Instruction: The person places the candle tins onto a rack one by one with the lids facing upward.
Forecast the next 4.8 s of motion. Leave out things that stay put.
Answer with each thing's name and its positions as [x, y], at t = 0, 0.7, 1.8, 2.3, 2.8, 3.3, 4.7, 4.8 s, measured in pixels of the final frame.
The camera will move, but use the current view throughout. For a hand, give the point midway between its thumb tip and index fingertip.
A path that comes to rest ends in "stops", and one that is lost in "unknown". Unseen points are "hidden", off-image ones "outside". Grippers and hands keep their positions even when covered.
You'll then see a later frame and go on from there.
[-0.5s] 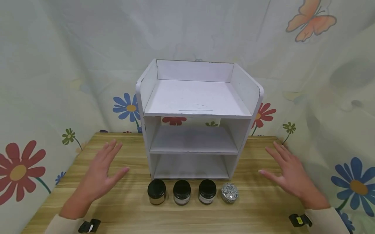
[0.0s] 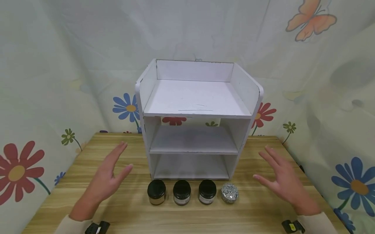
left hand: [128, 153] [130, 149] [135, 145] [138, 144] [140, 141] [142, 138] [145, 135] [145, 135]
right hand: [251, 163] [246, 170] [241, 173] [240, 174] [236, 179] [233, 183] [227, 186] [226, 186]

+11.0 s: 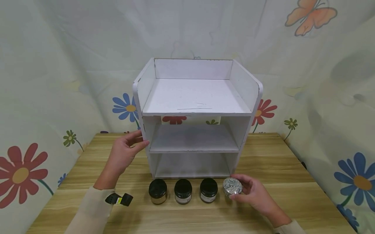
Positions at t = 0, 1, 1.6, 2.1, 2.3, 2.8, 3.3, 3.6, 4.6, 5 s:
round silver patterned candle tin: [232, 187] [232, 184] [233, 182] [232, 180] [232, 180] [232, 181] [231, 180] [231, 180] [229, 177] [229, 176]
right hand: [226, 184] [225, 181] [226, 178] [225, 177] [226, 177] [225, 177] [225, 176] [225, 176] [223, 174] [222, 173]

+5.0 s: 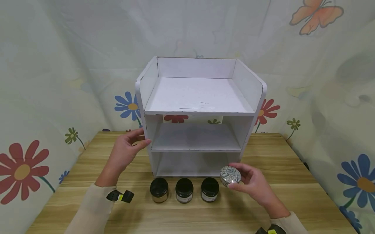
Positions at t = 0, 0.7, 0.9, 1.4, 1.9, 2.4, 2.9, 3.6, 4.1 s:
round silver patterned candle tin: [230, 176] [229, 175] [229, 175] [228, 174] [228, 174] [228, 173] [227, 173] [226, 170] [224, 168]
right hand: [224, 173] [223, 172] [223, 172] [223, 171] [221, 171] [221, 170] [220, 169] [220, 167] [219, 165]

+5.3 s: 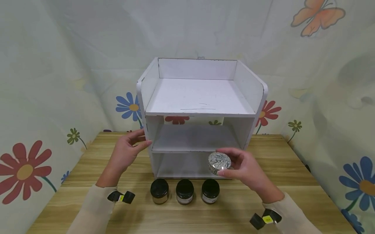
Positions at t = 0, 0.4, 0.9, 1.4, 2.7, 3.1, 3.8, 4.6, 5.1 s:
round silver patterned candle tin: [220, 163] [219, 162] [219, 161] [217, 159] [209, 152] [204, 151] [198, 148] [193, 145] [190, 142]
right hand: [213, 161] [213, 160] [213, 159] [211, 156] [202, 150] [198, 148] [192, 146] [187, 143] [184, 141]

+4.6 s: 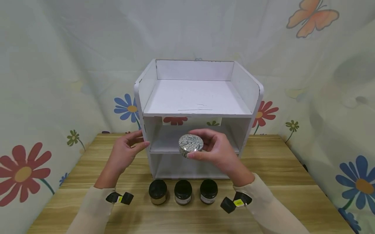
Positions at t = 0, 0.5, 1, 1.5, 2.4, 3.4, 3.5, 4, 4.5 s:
round silver patterned candle tin: [191, 146] [188, 143] [185, 141] [183, 139] [179, 132] [173, 123] [172, 121] [171, 114] [169, 110]
right hand: [185, 144] [181, 142] [179, 140] [178, 138] [172, 130] [168, 122] [167, 121] [165, 112] [163, 108]

